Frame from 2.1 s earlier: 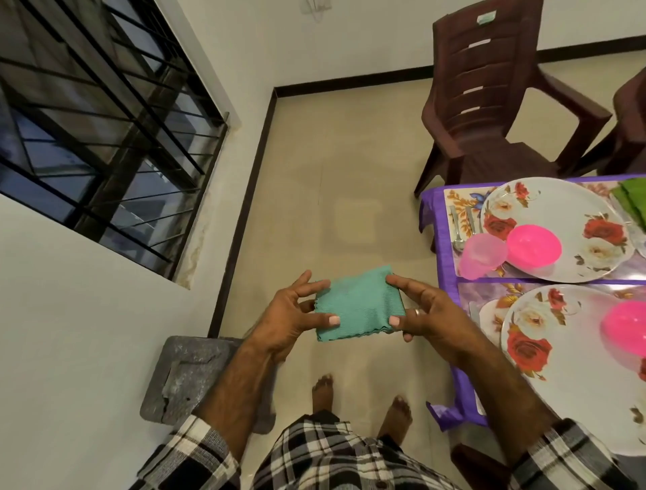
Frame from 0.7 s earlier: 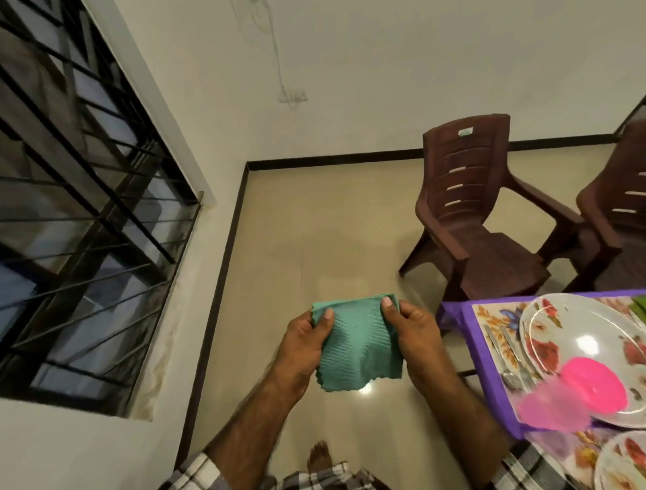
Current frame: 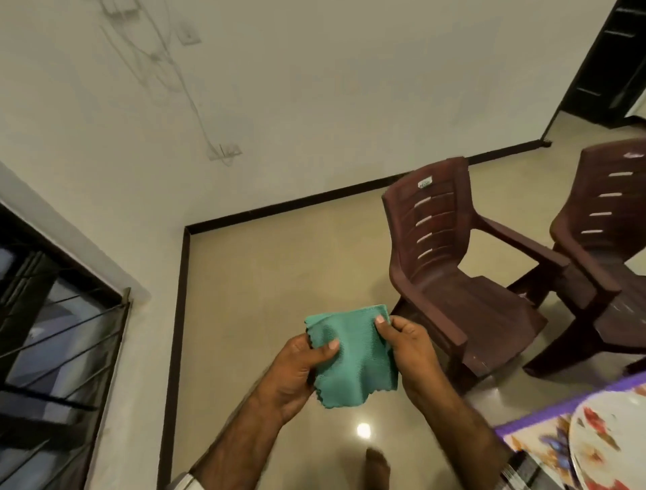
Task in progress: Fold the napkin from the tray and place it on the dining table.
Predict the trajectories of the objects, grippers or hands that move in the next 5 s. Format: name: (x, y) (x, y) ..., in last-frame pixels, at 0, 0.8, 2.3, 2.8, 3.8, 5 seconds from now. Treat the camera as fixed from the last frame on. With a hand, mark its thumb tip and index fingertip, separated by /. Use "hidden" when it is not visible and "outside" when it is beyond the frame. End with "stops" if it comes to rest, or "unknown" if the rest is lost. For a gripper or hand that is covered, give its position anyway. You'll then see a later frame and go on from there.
teal green napkin: (352, 356) (310, 168) (455, 87) (542, 77) outside outside
left hand: (340, 343)/(346, 332) (298, 143)/(306, 151) (459, 72)/(461, 79) (549, 63)/(550, 71) outside outside
right hand: (377, 318)/(368, 329) (329, 149)/(324, 158) (472, 80)/(466, 82) (561, 70)/(555, 72) outside outside

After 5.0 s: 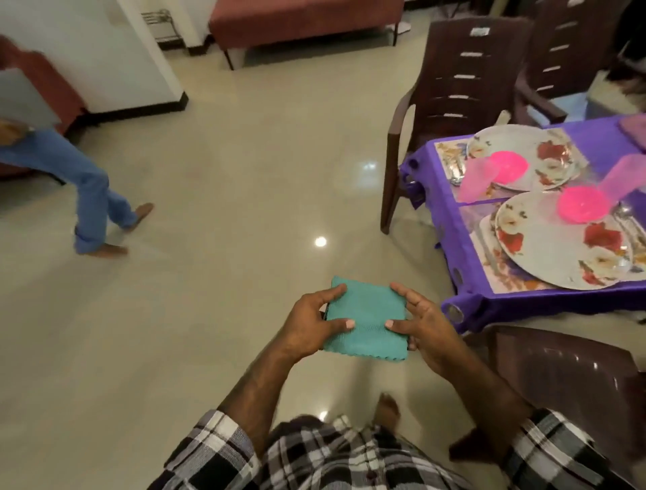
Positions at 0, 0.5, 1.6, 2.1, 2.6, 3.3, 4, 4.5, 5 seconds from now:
teal green napkin: (367, 320) (434, 221) outside outside stops
left hand: (357, 324)/(343, 287) (413, 209)/(424, 189) outside outside outside (398, 149)/(405, 144) (360, 96)/(359, 92) (349, 59)/(348, 57) (375, 33)/(373, 32)
right hand: (384, 325)/(391, 285) (446, 227)/(463, 207) outside outside outside (431, 166)/(443, 162) (387, 91)/(392, 88) (369, 58)/(374, 58) (386, 37)/(393, 38)

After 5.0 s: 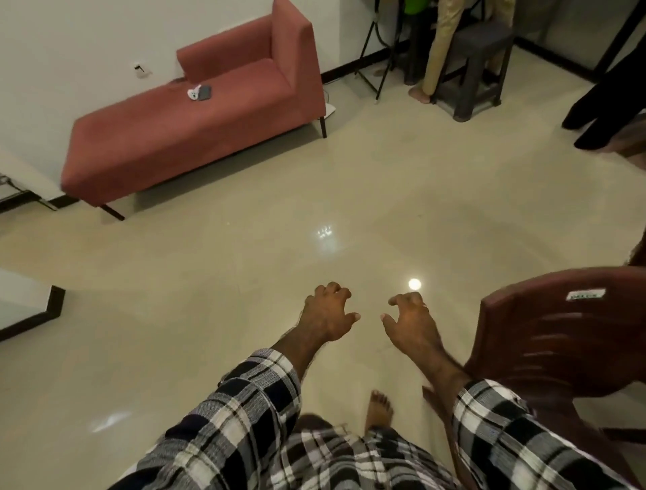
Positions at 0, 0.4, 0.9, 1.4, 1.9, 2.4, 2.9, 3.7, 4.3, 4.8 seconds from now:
left hand: (358, 314)/(346, 295) (378, 220)/(372, 198) (451, 156)/(452, 144) (571, 121)/(575, 112) outside outside outside outside outside outside
right hand: (383, 317)/(392, 305) (396, 231)/(413, 216) (469, 175)/(495, 170) (579, 145)/(612, 147) outside outside outside outside outside outside

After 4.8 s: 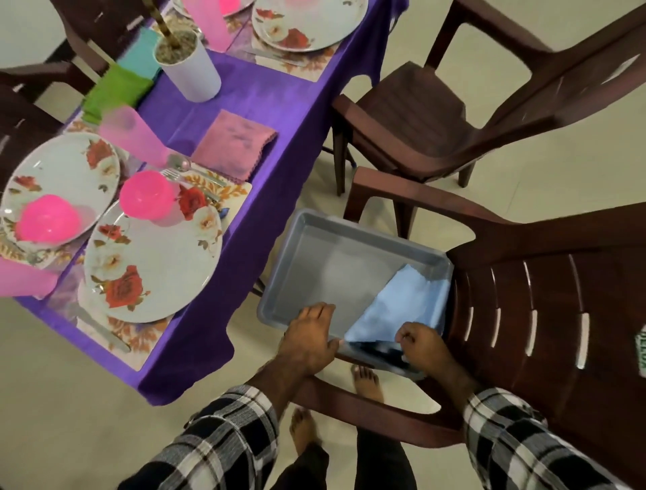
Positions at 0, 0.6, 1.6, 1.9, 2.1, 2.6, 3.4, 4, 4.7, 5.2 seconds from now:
light blue napkin: (402, 308) (323, 290) hidden hidden hidden hidden outside hidden hidden hidden
left hand: (341, 338)/(331, 302) (271, 310)/(251, 327) unknown
right hand: (409, 343)/(401, 346) (296, 264)/(292, 242) unknown

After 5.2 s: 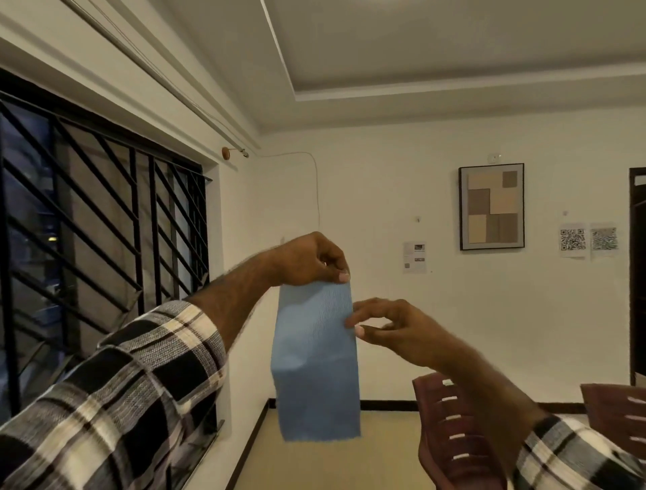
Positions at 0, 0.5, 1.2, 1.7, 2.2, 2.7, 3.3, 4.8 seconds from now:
light blue napkin: (317, 362) (307, 335) (293, 327) (338, 357) (387, 383) (377, 386) outside outside
left hand: (347, 274)/(344, 278) (275, 243)/(273, 249) (257, 252)/(252, 257) (266, 365)/(261, 364) (363, 363)/(368, 361) (313, 389)/(300, 368) outside outside
right hand: (357, 327)/(348, 324) (384, 345)/(378, 340) (345, 317)/(351, 328) (356, 285)/(357, 285) (385, 283)/(381, 281) (441, 338)/(447, 337) outside outside

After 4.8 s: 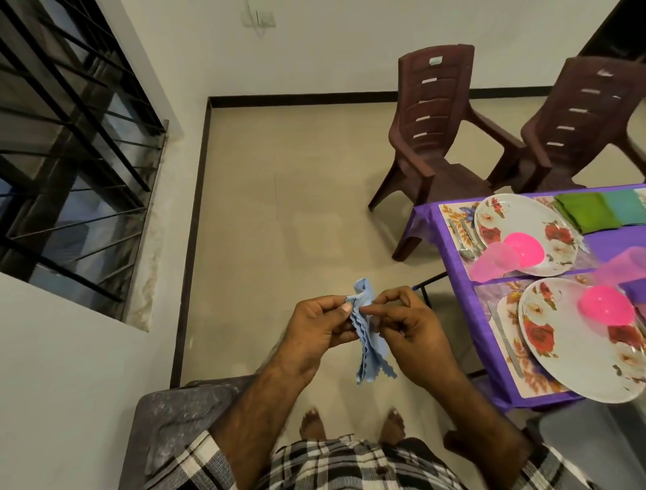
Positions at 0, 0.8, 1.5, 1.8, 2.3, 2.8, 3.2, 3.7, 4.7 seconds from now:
light blue napkin: (369, 335) (357, 345) (345, 322) (345, 322) (340, 317) (355, 327) (372, 324) (435, 331) (524, 372)
left hand: (348, 306)/(361, 303) (347, 317)/(352, 319) (320, 305)/(324, 301) (322, 299)/(328, 295) (307, 284)/(317, 295) (320, 323)/(321, 308) (338, 338)/(332, 297) (412, 351)/(383, 294) (487, 341)/(493, 343)
right hand: (381, 321)/(363, 313) (385, 309)/(387, 284) (378, 301)/(367, 302) (384, 302)/(374, 300) (387, 294)/(377, 288) (393, 310)/(384, 305) (404, 309)/(396, 288) (448, 327)/(440, 318) (545, 339)/(545, 332)

